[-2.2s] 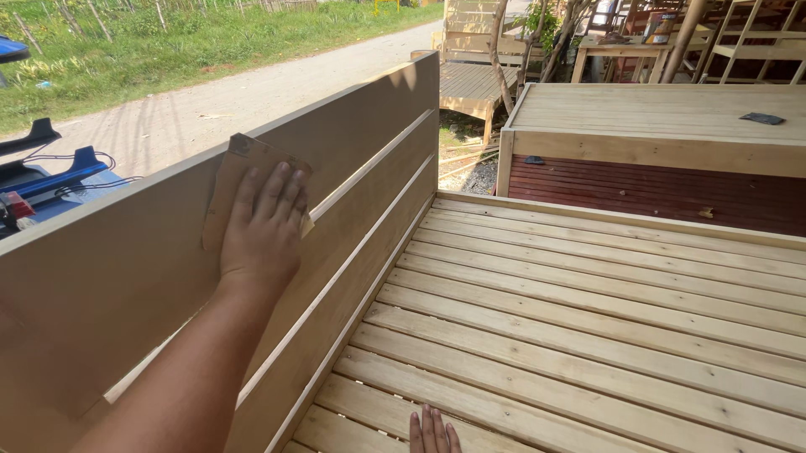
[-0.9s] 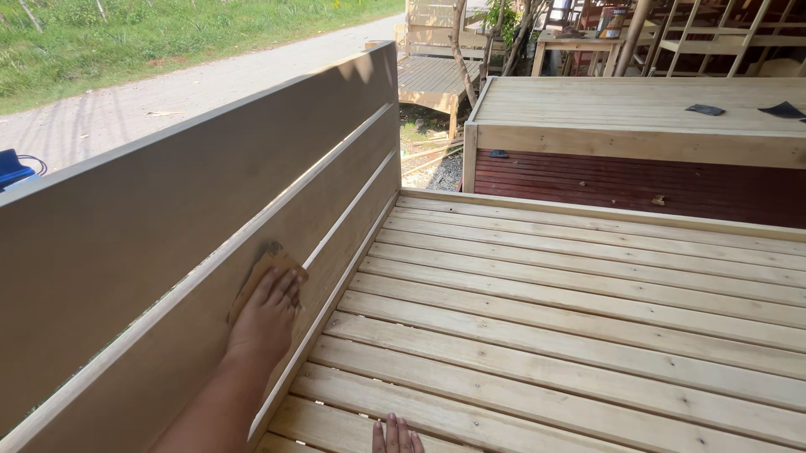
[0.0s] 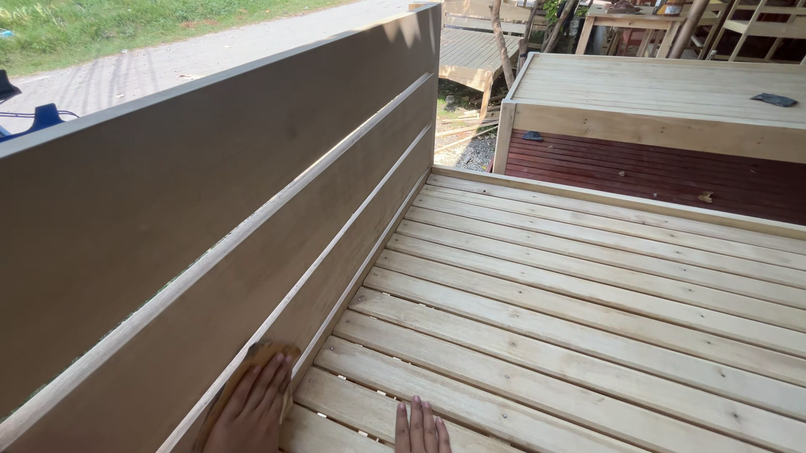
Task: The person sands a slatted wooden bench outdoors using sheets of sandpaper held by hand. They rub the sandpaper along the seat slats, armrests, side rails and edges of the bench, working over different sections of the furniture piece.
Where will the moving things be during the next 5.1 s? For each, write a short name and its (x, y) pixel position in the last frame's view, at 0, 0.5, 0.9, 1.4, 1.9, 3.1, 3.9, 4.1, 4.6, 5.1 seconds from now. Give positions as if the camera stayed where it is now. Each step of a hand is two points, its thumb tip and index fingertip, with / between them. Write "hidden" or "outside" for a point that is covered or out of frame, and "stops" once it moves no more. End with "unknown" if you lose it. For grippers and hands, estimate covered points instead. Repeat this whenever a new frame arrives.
folded tan and black sandpaper sheet: (252, 384) (299, 375) (292, 420) (319, 383) (344, 380) (356, 369) (327, 377) (369, 401) (367, 421) (342, 433)
left hand: (283, 415)/(287, 364) (326, 401)/(327, 362) (323, 419)/(320, 388) (346, 368)/(338, 349) (384, 377)/(380, 348) (388, 379)/(387, 352) (356, 388)/(357, 361) (400, 418)/(400, 385) (400, 442)/(400, 406) outside/(368, 419)
right hand: (394, 410)/(398, 380) (396, 418)/(401, 387) outside/(407, 401) outside/(409, 391) (393, 398)/(397, 369) (388, 434)/(421, 384) (448, 408)/(468, 377) (448, 425)/(464, 405) (458, 446)/(486, 407) (441, 448)/(461, 420)

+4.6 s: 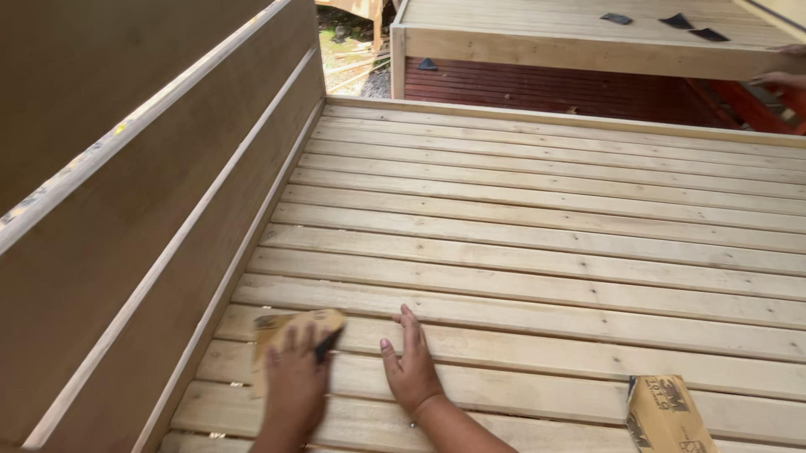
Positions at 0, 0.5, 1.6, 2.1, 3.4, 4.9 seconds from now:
folded tan and black sandpaper sheet: (297, 342) (275, 359) (309, 373) (309, 369) (265, 341) (325, 336)
left hand: (332, 351)/(327, 324) (311, 369)/(299, 342) (339, 396)/(347, 357) (331, 397)/(340, 370) (314, 346)/(316, 323) (358, 347)/(360, 332)
right hand: (383, 339)/(403, 303) (368, 344)/(383, 319) (372, 336)/(383, 311) (376, 336)/(384, 314) stops

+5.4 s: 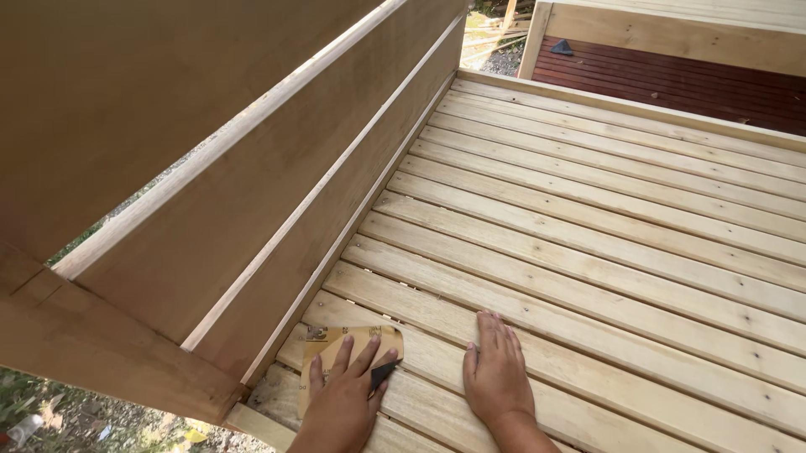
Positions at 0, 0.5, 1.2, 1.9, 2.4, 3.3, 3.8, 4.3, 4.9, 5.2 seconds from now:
folded tan and black sandpaper sheet: (349, 360) (413, 317) (425, 325) (344, 364) (353, 377) (347, 339) (330, 362) (335, 346) (338, 342) (330, 363)
left hand: (390, 385)/(397, 352) (411, 323)/(413, 330) (208, 377)/(217, 381) (146, 373)/(186, 338) (148, 376)/(185, 340) (137, 385)/(174, 347) (135, 385)/(174, 348) (137, 388)/(171, 352) (141, 386)/(182, 348) (144, 386)/(182, 349)
right hand: (473, 343)/(484, 311) (461, 341)/(487, 297) (432, 351)/(403, 294) (332, 418)/(294, 402) (346, 428)/(296, 410) (330, 390)/(290, 367) (319, 406)/(272, 394) (323, 401)/(279, 398) (319, 395)/(287, 384) (319, 401)/(282, 397)

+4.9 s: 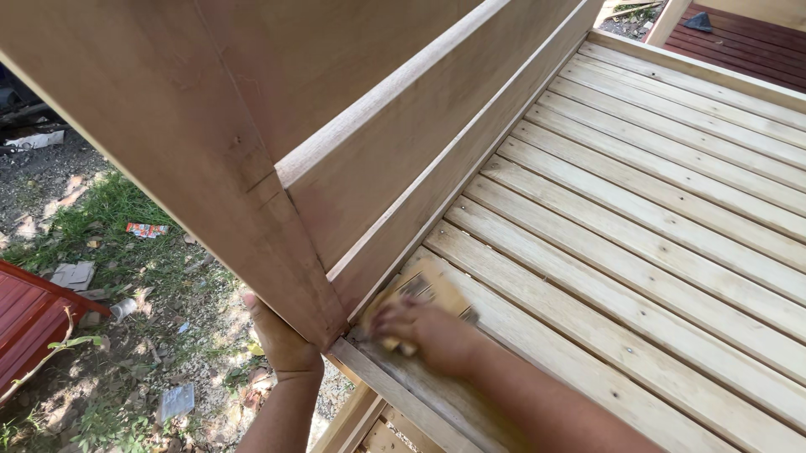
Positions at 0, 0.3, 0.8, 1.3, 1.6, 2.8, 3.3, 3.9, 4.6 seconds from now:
folded tan and black sandpaper sheet: (422, 302) (411, 320) (437, 291) (441, 289) (429, 293) (428, 249) (383, 307) (382, 308) (412, 287)
left hand: (244, 301)/(275, 274) (246, 302)/(275, 274) (245, 300)/(274, 274) (246, 298)/(271, 271) (252, 296)/(278, 269) (437, 305)/(432, 298) (429, 304)/(412, 269) (425, 305)/(413, 271) (454, 292)/(446, 255)
right hand: (397, 348)/(368, 330) (395, 353)/(362, 341) (407, 336)/(381, 314) (411, 327)/(385, 301) (407, 332)/(374, 314) (537, 297)/(539, 279) (504, 300)/(540, 269) (497, 299)/(540, 267) (496, 298)/(543, 264)

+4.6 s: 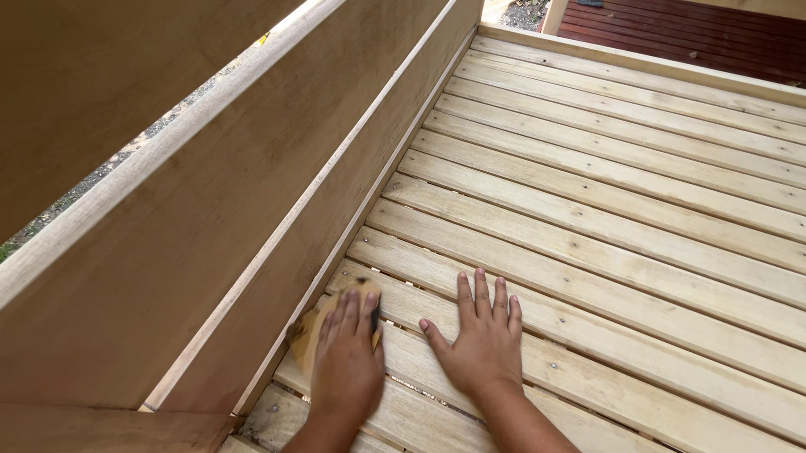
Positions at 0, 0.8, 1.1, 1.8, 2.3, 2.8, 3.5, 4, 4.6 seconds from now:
folded tan and black sandpaper sheet: (335, 327) (343, 299) (369, 254) (346, 293) (344, 302) (362, 263) (368, 254) (314, 349) (387, 218)
left hand: (380, 322)/(368, 283) (367, 320)/(358, 273) (388, 274)/(380, 233) (366, 318)/(362, 271) (365, 325)/(362, 279) (376, 279)/(365, 247) (382, 275)/(375, 244) (334, 371)/(334, 312) (403, 234)/(399, 202)
right hand: (424, 321)/(466, 274) (424, 322)/(465, 274) (425, 319)/(466, 270) (416, 331)/(467, 276) (415, 330)/(465, 275) (417, 328)/(467, 275) (417, 328)/(468, 274) (413, 323)/(460, 270) (410, 302)/(455, 245)

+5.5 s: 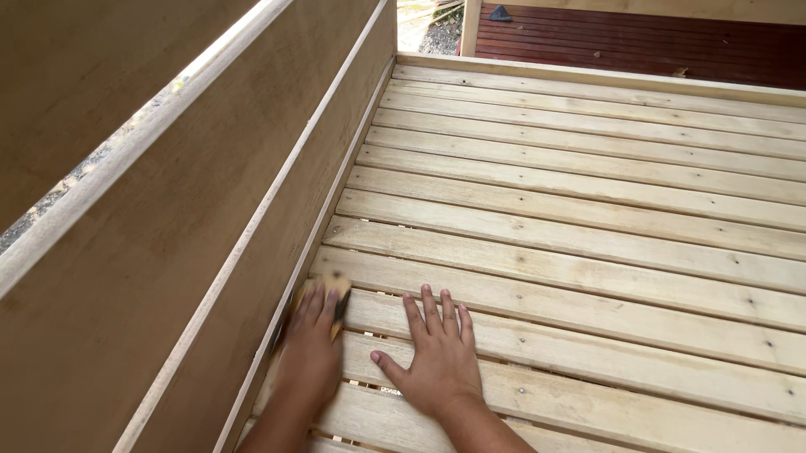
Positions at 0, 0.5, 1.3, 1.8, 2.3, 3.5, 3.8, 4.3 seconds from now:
folded tan and black sandpaper sheet: (315, 311) (333, 274) (330, 289) (327, 297) (326, 302) (301, 355) (340, 259) (349, 232)
left hand: (336, 333)/(328, 294) (351, 299)/(344, 254) (359, 305)/(349, 259) (355, 297)/(349, 258) (349, 302)/(344, 266) (336, 358)/(318, 324) (361, 278)/(345, 238) (378, 233)/(372, 207)
right hand: (370, 351)/(407, 289) (365, 310)/(395, 262) (370, 305)/(392, 264) (364, 304)/(389, 261) (372, 308)/(393, 267) (379, 310)/(398, 267) (376, 317)/(396, 271) (377, 320)/(398, 273)

